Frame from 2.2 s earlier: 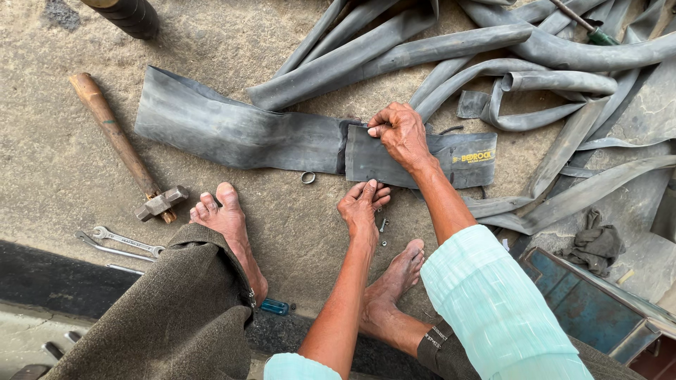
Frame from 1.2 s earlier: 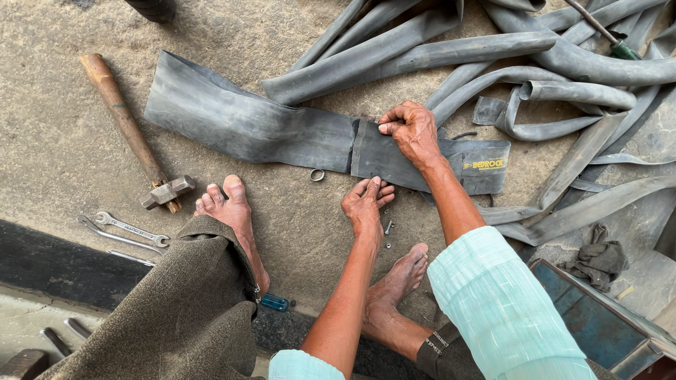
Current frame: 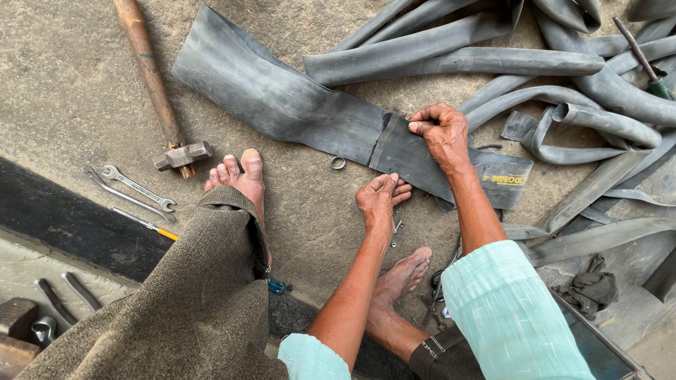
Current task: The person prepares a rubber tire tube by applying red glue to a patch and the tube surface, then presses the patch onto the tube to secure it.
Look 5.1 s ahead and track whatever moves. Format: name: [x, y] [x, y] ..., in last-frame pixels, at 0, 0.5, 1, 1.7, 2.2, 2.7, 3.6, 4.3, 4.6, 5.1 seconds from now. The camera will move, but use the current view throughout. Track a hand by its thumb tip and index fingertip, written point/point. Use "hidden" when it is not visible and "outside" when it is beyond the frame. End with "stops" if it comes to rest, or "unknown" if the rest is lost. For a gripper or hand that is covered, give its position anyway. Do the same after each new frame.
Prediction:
rectangular dark gray rubber patch: [410, 157] [411, 156] [414, 158] [422, 153] [422, 153] [437, 166] [410, 151] stops
left hand: [394, 174]/[397, 175] [394, 175]/[398, 176] [396, 176]/[399, 176] [408, 173]/[410, 172] [409, 174]/[410, 173] [426, 187]/[426, 186] [396, 169]/[398, 167] stops
right hand: [411, 127]/[413, 119] [412, 126]/[414, 119] [413, 128]/[416, 121] [422, 123]/[424, 117] [422, 123]/[425, 117] [446, 141]/[449, 136] [409, 121]/[411, 114] stops

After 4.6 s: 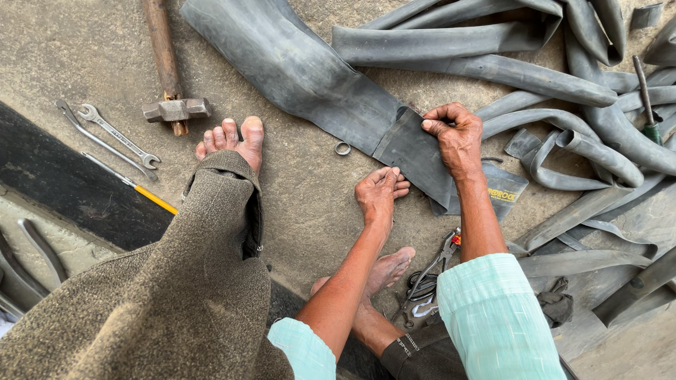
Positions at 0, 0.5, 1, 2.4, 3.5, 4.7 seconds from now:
right hand: [423, 125]/[427, 118] [422, 124]/[426, 117] [417, 122]/[425, 117] [387, 126]/[409, 131] [381, 149]/[394, 149] [389, 163]/[405, 163]

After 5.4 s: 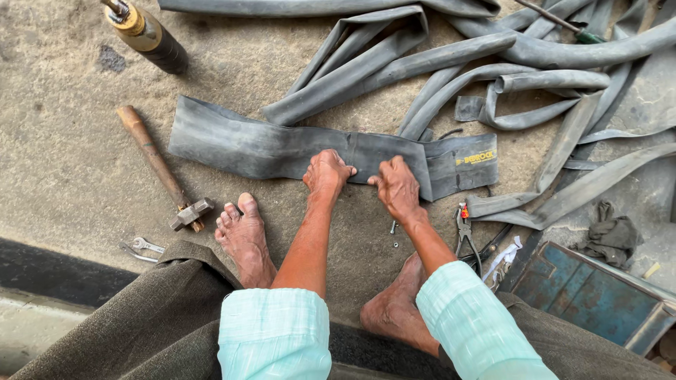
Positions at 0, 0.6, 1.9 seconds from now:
rectangular dark gray rubber patch: [388, 161] [385, 161] [392, 191]
left hand: [354, 172]/[340, 171] [353, 175]/[337, 169] [211, 219]/[152, 201]
right hand: [367, 180]/[382, 179] [352, 126]/[374, 129] [384, 207]/[387, 204]

